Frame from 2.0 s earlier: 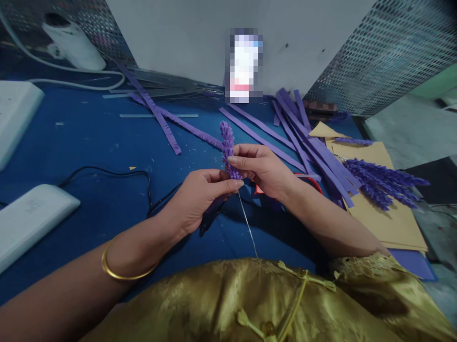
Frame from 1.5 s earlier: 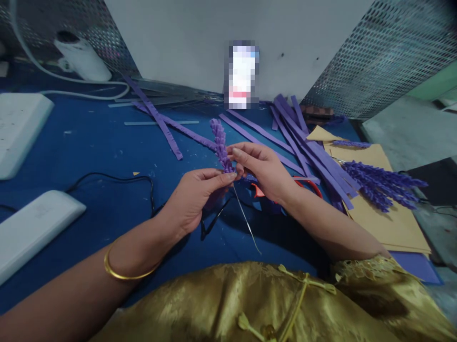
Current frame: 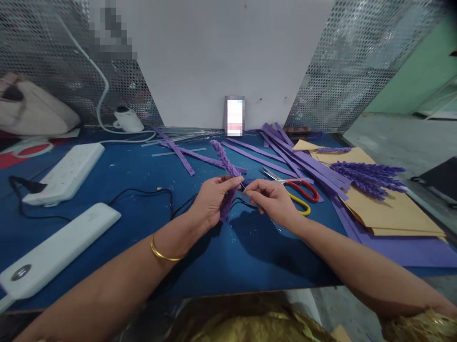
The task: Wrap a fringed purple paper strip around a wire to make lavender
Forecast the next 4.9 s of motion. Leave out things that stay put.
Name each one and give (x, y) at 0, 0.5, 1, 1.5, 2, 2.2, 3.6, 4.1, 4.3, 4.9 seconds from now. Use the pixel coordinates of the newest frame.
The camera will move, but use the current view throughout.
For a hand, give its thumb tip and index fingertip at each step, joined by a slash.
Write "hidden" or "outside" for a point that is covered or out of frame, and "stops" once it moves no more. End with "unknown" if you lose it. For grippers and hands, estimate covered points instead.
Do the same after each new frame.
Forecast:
left hand: (250, 178)/(242, 180) (248, 178)/(245, 178) (248, 174)/(243, 176) (245, 172)/(240, 176) (242, 169)/(234, 176) (243, 171)/(234, 175) (238, 167)/(228, 172) (237, 164)/(229, 166) (238, 166)/(228, 169) (231, 158)/(228, 162)

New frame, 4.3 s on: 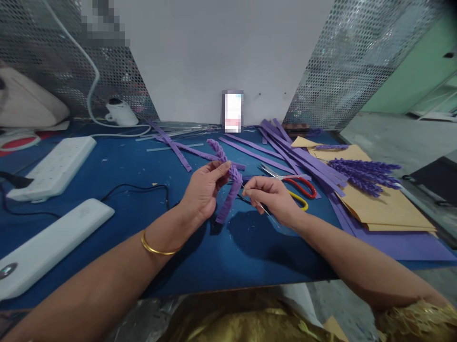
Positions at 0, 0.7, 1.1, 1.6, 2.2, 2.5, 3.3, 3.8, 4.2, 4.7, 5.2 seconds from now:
left hand: (236, 161)/(226, 164) (229, 153)/(225, 157) (228, 153)/(223, 156) (222, 148)/(218, 152) (217, 146)/(214, 152) (219, 143)/(221, 155) (220, 145)/(215, 160) (242, 165)/(237, 171) (244, 168)/(236, 175) (250, 172)/(243, 180) (248, 170)/(244, 178)

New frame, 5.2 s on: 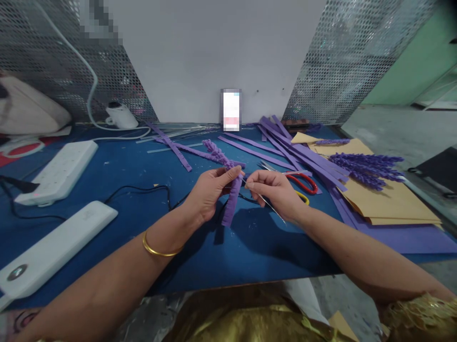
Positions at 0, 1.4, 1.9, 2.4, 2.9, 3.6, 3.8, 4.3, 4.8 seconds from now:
blue hot glue gun: hidden hidden hidden hidden hidden hidden hidden (261, 180) (276, 152)
left hand: (247, 167)/(243, 175) (238, 161)/(233, 170) (237, 163)/(226, 171) (235, 155)/(228, 164) (247, 169)/(243, 174) (246, 166)/(243, 176) (245, 167)/(242, 176) (232, 161)/(233, 168) (233, 161)/(234, 168)
right hand: (246, 184)/(251, 190) (246, 185)/(251, 189) (247, 187)/(251, 191) (247, 186)/(251, 190) (249, 186)/(251, 189) (248, 183)/(252, 187) (248, 182)/(252, 188) (253, 186)/(277, 193) (267, 164)/(271, 164)

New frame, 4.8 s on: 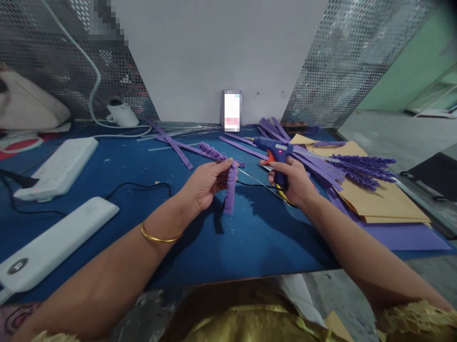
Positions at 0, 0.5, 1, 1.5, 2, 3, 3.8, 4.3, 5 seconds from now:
purple paper lavender sprig on wire: (225, 161) (218, 158) (216, 156) stops
blue hot glue gun: (276, 152) (281, 152) (267, 169) (267, 171) (266, 172) (265, 174) (265, 176) (264, 177) (275, 168)
left hand: (235, 159)/(235, 166) (228, 152)/(223, 159) (231, 153)/(226, 159) (231, 153)/(227, 159) (231, 152)/(228, 160) (231, 152)/(226, 158) (230, 150)/(227, 157) (228, 151)/(225, 157) (222, 150)/(221, 157)
right hand: (268, 163)/(271, 163) (273, 165)/(271, 167) (260, 182)/(262, 183) (260, 182)/(264, 183) (260, 184)/(261, 182) (259, 187)/(259, 180) (259, 191)/(262, 187) (259, 192)/(259, 186) (270, 180)/(265, 184)

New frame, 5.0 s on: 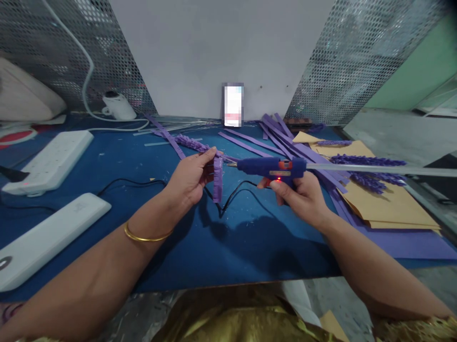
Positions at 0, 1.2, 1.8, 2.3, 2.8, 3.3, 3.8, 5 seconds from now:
purple paper lavender sprig on wire: (210, 151) (248, 181) (263, 180) (260, 187) (262, 187) (261, 184) (258, 185) (261, 177)
blue hot glue gun: (276, 168) (242, 175) stops
left hand: (220, 147)/(218, 154) (267, 189)/(266, 195) (271, 196)/(267, 208) (269, 208)/(268, 214) (269, 208)/(266, 215) (272, 210)/(268, 215) (270, 202)/(269, 205) (270, 191)/(263, 204)
right hand: (269, 181)/(264, 185) (259, 181)/(248, 179) (264, 181)/(260, 180) (261, 191)/(257, 188) (261, 197)/(262, 195) (255, 198)/(267, 196) (259, 183)/(255, 185) (263, 187)/(257, 183)

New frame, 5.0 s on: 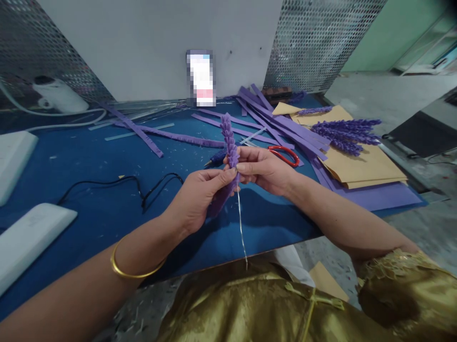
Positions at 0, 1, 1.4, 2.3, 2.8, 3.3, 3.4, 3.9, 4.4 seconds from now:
purple paper lavender sprig on wire: (233, 157) (238, 160) (236, 159) (237, 161) (234, 163) (235, 163) (227, 158) (200, 141) (197, 146)
left hand: (243, 170)/(240, 185) (246, 182)/(244, 189) (246, 184)/(245, 186) (248, 181)/(246, 184) (249, 186)/(242, 193) (250, 185)/(244, 193) (246, 176)/(242, 182) (218, 145)/(221, 152) (222, 151)/(218, 158)
right hand: (235, 167)/(231, 163) (235, 171)/(241, 168) (231, 171)/(241, 167) (231, 162)/(234, 166) (229, 169)/(238, 171) (228, 168)/(236, 169) (232, 156)/(232, 161) (225, 171)/(225, 180) (225, 173)/(222, 180)

